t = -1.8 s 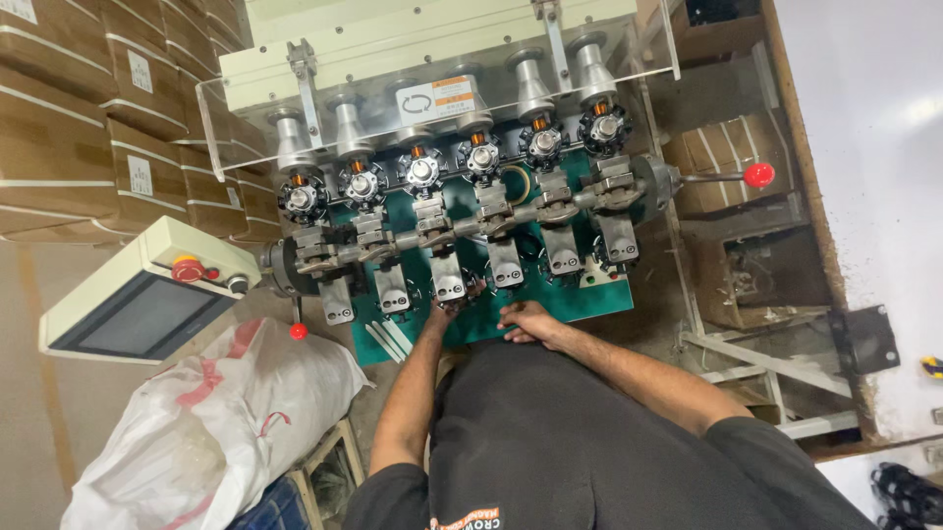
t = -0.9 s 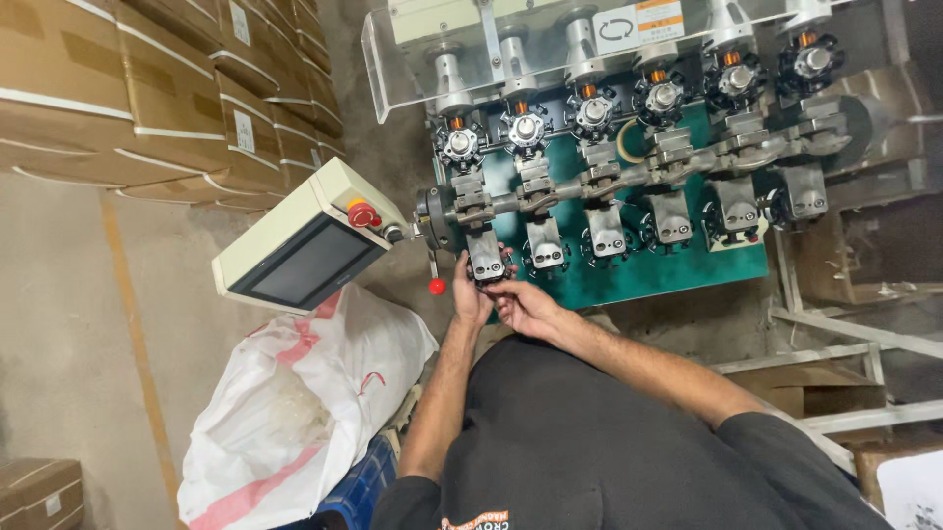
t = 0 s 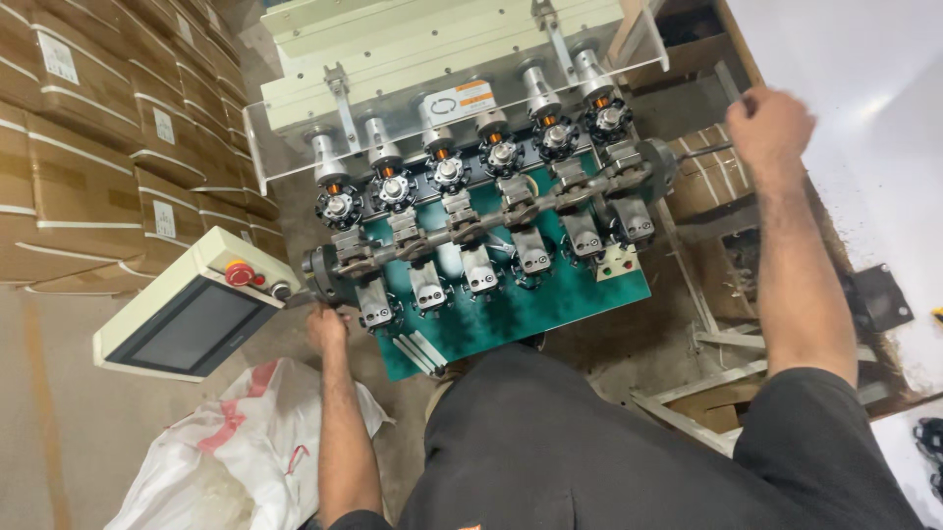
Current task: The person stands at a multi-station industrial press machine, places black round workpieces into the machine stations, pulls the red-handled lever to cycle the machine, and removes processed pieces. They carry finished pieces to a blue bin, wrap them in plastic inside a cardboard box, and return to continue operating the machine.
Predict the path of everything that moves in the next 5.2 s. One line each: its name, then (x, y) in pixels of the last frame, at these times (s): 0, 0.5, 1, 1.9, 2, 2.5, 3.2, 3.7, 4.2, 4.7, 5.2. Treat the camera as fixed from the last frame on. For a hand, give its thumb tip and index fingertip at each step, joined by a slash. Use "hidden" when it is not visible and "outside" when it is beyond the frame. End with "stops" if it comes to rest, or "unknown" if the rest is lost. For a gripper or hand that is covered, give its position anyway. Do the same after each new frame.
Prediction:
black stator with copper winding: (339, 206) (339, 206) (339, 206) (339, 206) (339, 206) (339, 206) (332, 237) (384, 320) stops
short lever with red knob: (324, 315) (334, 323) (332, 321) (329, 325) (328, 325) (329, 323) (332, 319) (347, 329) (344, 326) stops
long lever with red knob: (732, 138) (724, 147) (720, 149) (722, 149) (722, 149) (723, 152) (719, 193) (729, 135) stops
left hand: (321, 298)/(338, 302) (322, 305)/(340, 313) (318, 302)/(337, 311) (312, 301)/(339, 312) (313, 301)/(339, 313) (320, 304)/(340, 316) (314, 314)/(332, 319) (317, 322)/(342, 317) (316, 319)/(324, 314) (313, 324)/(325, 316) (321, 347)/(344, 328)
right hand: (731, 106)/(741, 102) (712, 160)/(729, 143) (708, 156)/(725, 140) (703, 161)/(732, 146) (702, 162)/(732, 146) (705, 165)/(734, 150) (702, 191)/(720, 193) (652, 173)/(659, 171) (649, 163)/(655, 160) (611, 279)/(612, 258) (517, 239)/(514, 222)

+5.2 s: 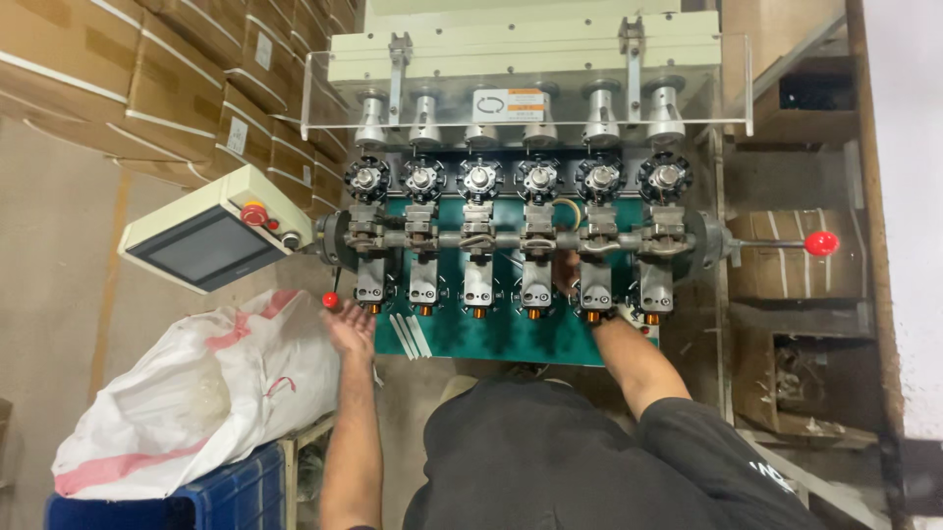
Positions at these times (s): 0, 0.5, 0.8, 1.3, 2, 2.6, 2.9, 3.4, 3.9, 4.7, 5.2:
roll of masking tape: (566, 213) (485, 319) (453, 343) (435, 362) (450, 373) (447, 367) (453, 376) (448, 386) (451, 380) (444, 390) (436, 387)
left hand: (321, 304)/(350, 293) (448, 310)/(474, 329) (454, 305)/(473, 322) (436, 350)/(445, 348) (443, 351)/(458, 350) (451, 370)/(457, 344) (451, 372)/(453, 367) (453, 322)/(448, 312) (453, 334)/(445, 320) (449, 332)/(437, 328) (442, 327)/(435, 319)
right hand: (543, 265)/(546, 247) (500, 330)/(501, 319) (462, 356)/(460, 341) (446, 374)/(450, 362) (453, 405)/(455, 393) (452, 384)/(456, 374) (448, 396)/(452, 383) (457, 358)/(460, 358) (458, 368)/(453, 363) (456, 362)/(450, 360) (440, 359)/(443, 360)

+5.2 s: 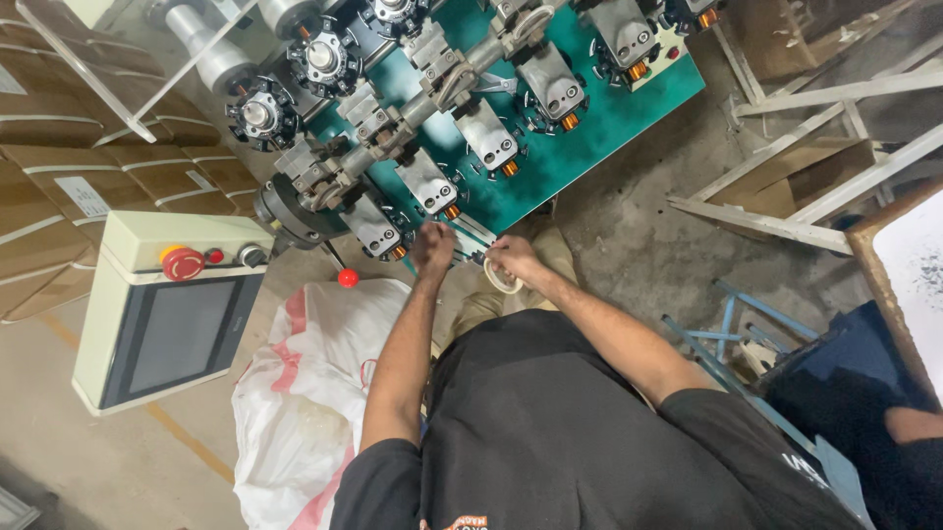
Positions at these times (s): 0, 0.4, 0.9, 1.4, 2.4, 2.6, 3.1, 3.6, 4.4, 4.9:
roll of masking tape: (502, 272) (515, 280) (491, 271) (504, 268) (494, 271) (507, 273) (493, 272) (538, 251) (466, 165) (466, 165)
left hand: (453, 218)/(440, 215) (459, 221)/(443, 211) (484, 274)/(489, 247) (470, 263)/(463, 261) (477, 261)/(479, 257) (467, 245)/(458, 252) (445, 210)/(438, 207) (411, 233)/(408, 231) (428, 203)/(433, 215) (519, 178)/(526, 180)
right hand: (478, 246)/(480, 245) (495, 252)/(491, 253) (489, 270)/(484, 269) (491, 261)/(487, 261) (479, 259)/(473, 257) (482, 253)/(478, 251) (478, 238)/(476, 241) (529, 237)/(519, 236) (542, 118)/(538, 92) (533, 124)/(534, 98)

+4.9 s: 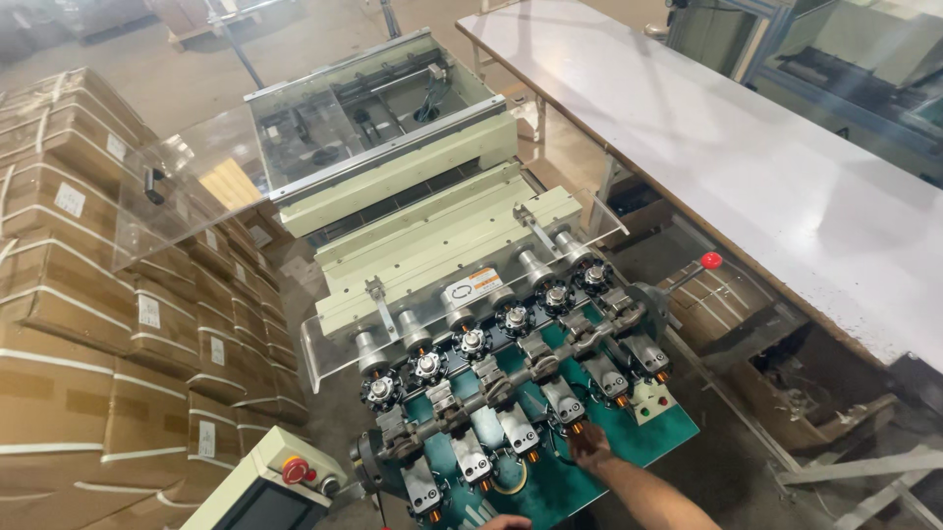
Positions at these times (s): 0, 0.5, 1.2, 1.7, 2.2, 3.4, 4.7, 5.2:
black-handled scissors: (561, 443) (561, 443) (561, 443) (575, 460) (661, 483) (651, 290) (631, 315) (610, 318)
left hand: (548, 488)/(555, 493) outside outside outside outside (583, 285)/(581, 285) (524, 320)/(522, 319) (522, 339)/(514, 340)
right hand: (566, 451)/(566, 431) (551, 479)/(550, 452) (567, 404)/(547, 414) (571, 474)/(585, 457) (700, 508)/(692, 496) (661, 308)/(663, 296) (640, 334)/(638, 326) (616, 340)/(614, 327)

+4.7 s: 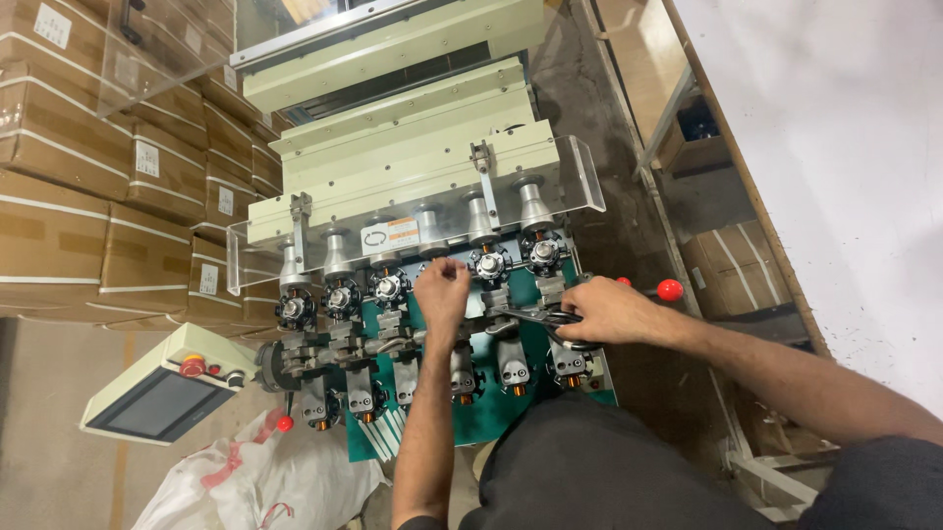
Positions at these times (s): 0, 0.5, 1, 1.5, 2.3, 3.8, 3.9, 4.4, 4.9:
black-handled scissors: (548, 318) (524, 312) (460, 328) (469, 326) (419, 336) (345, 345) (357, 347) (358, 340) (273, 346)
left hand: (466, 268)/(466, 266) (451, 291)/(445, 289) (428, 269)/(431, 267) (421, 307)/(425, 295) (376, 291)/(377, 287) (344, 297)/(347, 294) (336, 297)/(339, 295) (325, 327)/(329, 318) (306, 315)/(307, 314)
right hand: (562, 334)/(574, 318) (535, 331)/(549, 310) (485, 341)/(501, 324) (492, 340)/(508, 320) (451, 348)/(467, 332) (393, 359)/(403, 338) (409, 361)/(415, 340) (405, 356)/(413, 336) (323, 363)/(343, 345)

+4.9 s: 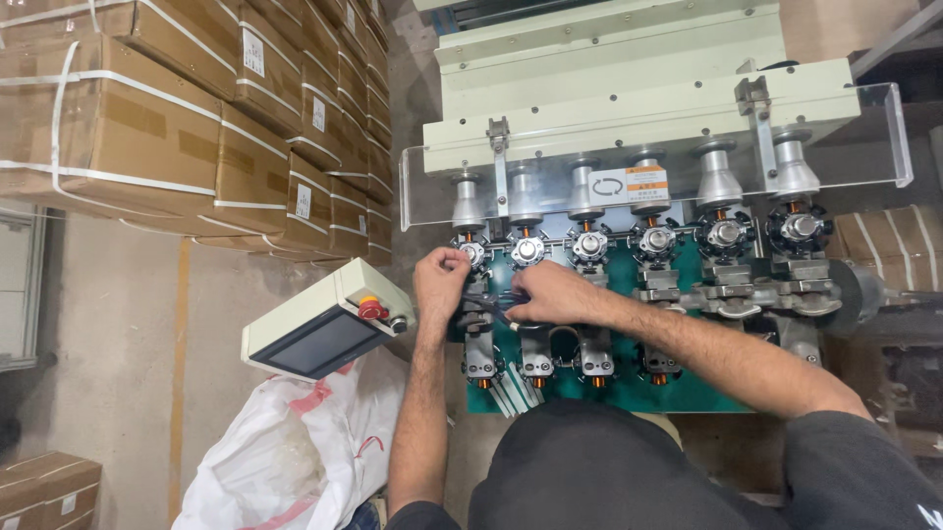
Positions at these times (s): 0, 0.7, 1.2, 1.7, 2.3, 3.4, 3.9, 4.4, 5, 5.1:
black stator with copper winding: (482, 378) (482, 378) (482, 378) (482, 378) (483, 377) (539, 431) (554, 425) (540, 410) (501, 419) (489, 428)
black-handled scissors: (504, 302) (545, 336) (705, 428) (675, 386) stops
left hand: (465, 259)/(464, 257) (450, 284)/(458, 273) (447, 315)/(451, 300) (465, 392)/(463, 380) (460, 332)/(482, 328) (524, 392)/(546, 393) (525, 385)/(549, 386) (530, 385)/(535, 366) (507, 408)/(506, 398) (496, 415)/(496, 408)
right hand: (511, 319)/(524, 301) (553, 346)/(560, 322) (696, 432)/(706, 422) (659, 376)/(674, 371) (508, 366)/(496, 363) (550, 396)/(545, 389) (566, 394)/(558, 386) (563, 396)/(555, 385) (554, 417)/(555, 420) (547, 409)/(548, 419)

